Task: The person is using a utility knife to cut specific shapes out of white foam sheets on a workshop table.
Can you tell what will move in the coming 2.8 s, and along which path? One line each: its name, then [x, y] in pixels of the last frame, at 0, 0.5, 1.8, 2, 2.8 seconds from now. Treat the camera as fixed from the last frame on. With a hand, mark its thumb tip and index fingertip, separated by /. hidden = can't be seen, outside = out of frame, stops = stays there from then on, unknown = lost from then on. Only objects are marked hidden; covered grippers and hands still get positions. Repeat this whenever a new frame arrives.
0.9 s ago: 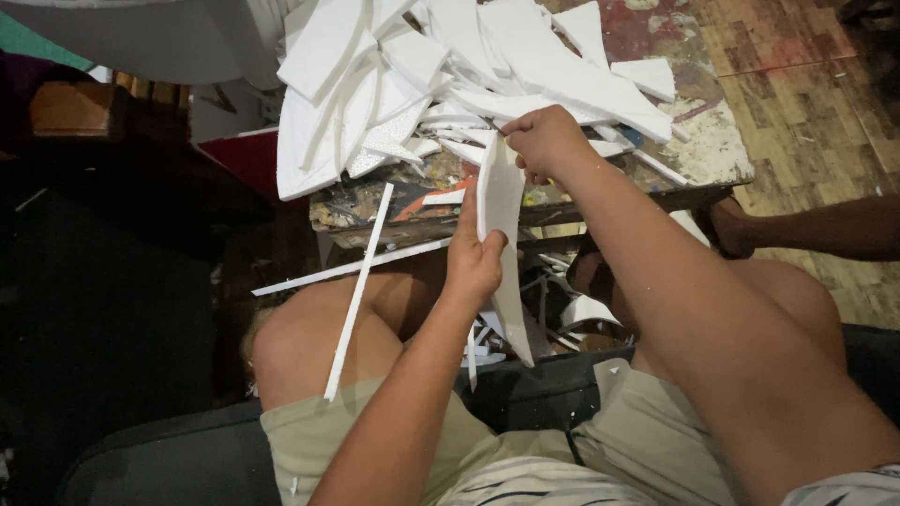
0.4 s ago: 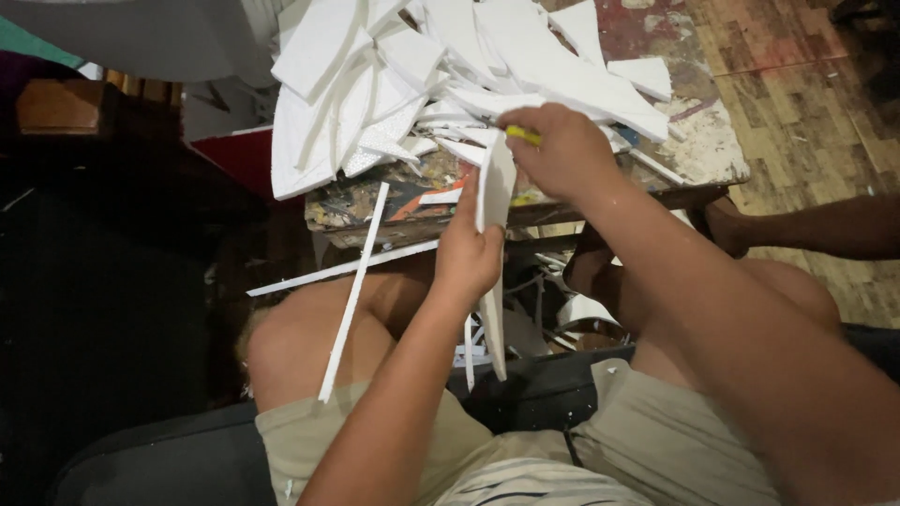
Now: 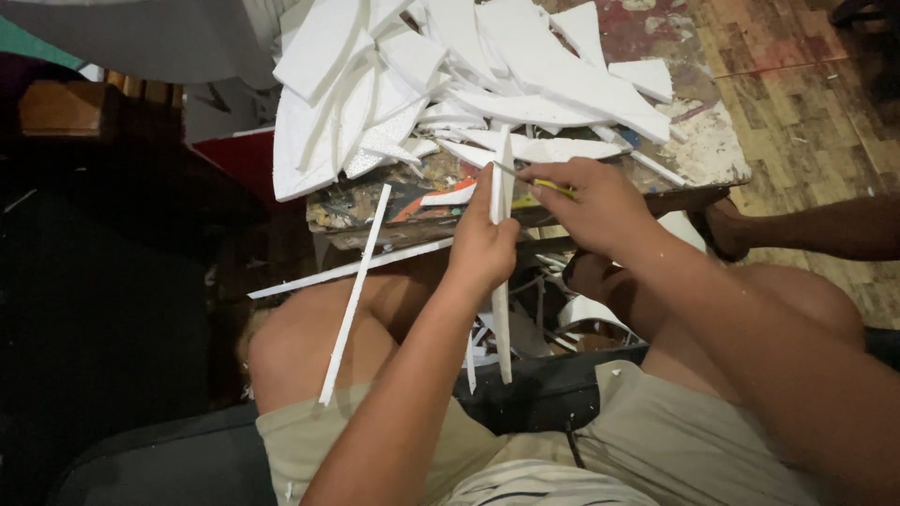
yellow utility knife: [546, 184] [530, 188] [523, 172] stops
left hand: [509, 217]/[487, 162] [521, 210]/[496, 157] stops

